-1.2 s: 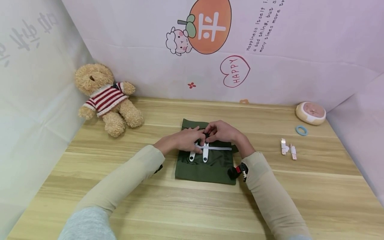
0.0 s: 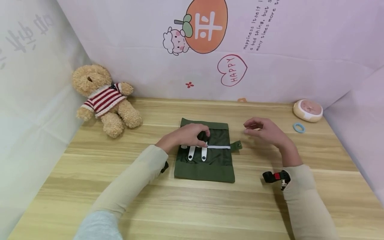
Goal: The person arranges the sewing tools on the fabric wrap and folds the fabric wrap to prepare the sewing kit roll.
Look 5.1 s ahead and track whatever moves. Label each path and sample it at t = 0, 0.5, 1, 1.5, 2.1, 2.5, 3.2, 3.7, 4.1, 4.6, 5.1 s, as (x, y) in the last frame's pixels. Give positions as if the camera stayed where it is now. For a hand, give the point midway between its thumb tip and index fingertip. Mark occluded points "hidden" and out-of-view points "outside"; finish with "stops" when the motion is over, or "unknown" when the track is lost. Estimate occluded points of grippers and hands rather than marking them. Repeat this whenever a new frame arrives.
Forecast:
pink and white sewing clip: (281, 145) (281, 145) (281, 145) (281, 145) (281, 143) (280, 141) (273, 134) (263, 130) (251, 127) (239, 127) (228, 128)
left hand: (213, 142) (216, 137) (219, 135) (219, 138) (216, 145) (214, 147) stops
right hand: (248, 128) (269, 130) (282, 131) (283, 136) (282, 139) (281, 135) (277, 128) (268, 124) (255, 121) (243, 121) (232, 123)

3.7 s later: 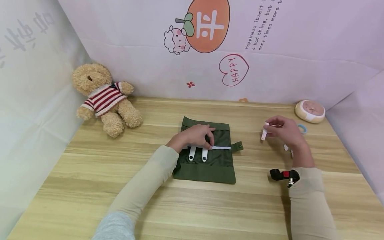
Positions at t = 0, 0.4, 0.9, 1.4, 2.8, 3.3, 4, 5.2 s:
pink and white sewing clip: (265, 131) (253, 128) (241, 128) (229, 129) (214, 137) (213, 141) (214, 147) (213, 148)
right hand: (269, 125) (256, 121) (244, 122) (233, 123) (219, 130) (217, 134) (216, 139) (225, 133)

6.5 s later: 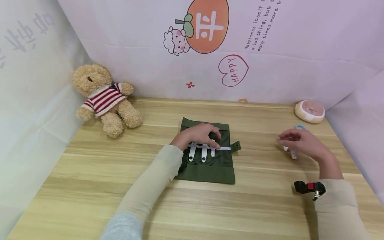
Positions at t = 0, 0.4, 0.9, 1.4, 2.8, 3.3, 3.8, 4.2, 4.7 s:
small white needle threader: (286, 148) (286, 148) (285, 147) (285, 146) (265, 133) (254, 131) (243, 129) (236, 129) (228, 130)
right hand: (283, 139) (285, 142) (284, 144) (287, 146) (270, 131) (259, 128) (248, 126) (241, 126) (233, 127)

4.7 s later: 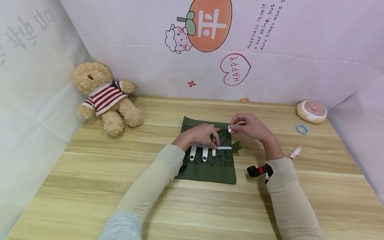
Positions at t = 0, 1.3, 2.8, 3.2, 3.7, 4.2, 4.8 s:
small white needle threader: (230, 129) (221, 137) (221, 142) stops
left hand: (221, 148) (221, 145) (221, 145) (224, 144) (231, 139) (230, 142) (227, 145)
right hand: (234, 127) (225, 134) (225, 140) (232, 135) (260, 133) (289, 138) (301, 143)

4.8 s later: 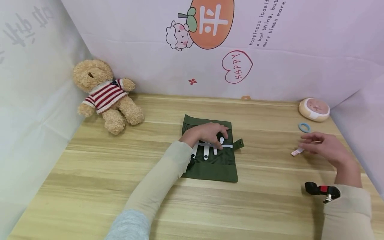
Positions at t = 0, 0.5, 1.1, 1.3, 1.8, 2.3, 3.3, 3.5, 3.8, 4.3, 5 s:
pink and white sewing clip: (298, 151) (297, 151) (295, 149) (291, 147) (285, 140) (276, 136) (260, 128) (255, 127) (246, 127) (236, 128) (230, 135)
right hand: (304, 142) (304, 148) (303, 149) (301, 147) (295, 138) (283, 132) (265, 122) (260, 121) (251, 121) (241, 124) (235, 131)

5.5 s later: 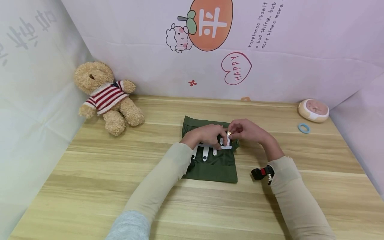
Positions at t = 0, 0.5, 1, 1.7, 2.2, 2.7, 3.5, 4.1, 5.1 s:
pink and white sewing clip: (215, 151) (215, 151) (215, 151) (215, 151) (215, 151) (215, 151) (214, 147) (214, 147) (211, 140)
small white needle threader: (221, 141) (221, 141) (221, 141) (221, 141) (221, 141) (221, 141) (221, 141) (221, 141) (215, 133)
pink and white sewing clip: (228, 140) (228, 145) (228, 147) (228, 149) (228, 149) (228, 149) (228, 149) (228, 148) (223, 138)
left hand: (226, 148) (226, 148) (226, 149) (227, 147) (224, 134) (204, 118) (188, 117) (189, 118) (178, 124)
right hand: (233, 135) (232, 138) (232, 140) (232, 139) (244, 141) (244, 158) (238, 170) (238, 168) (239, 155)

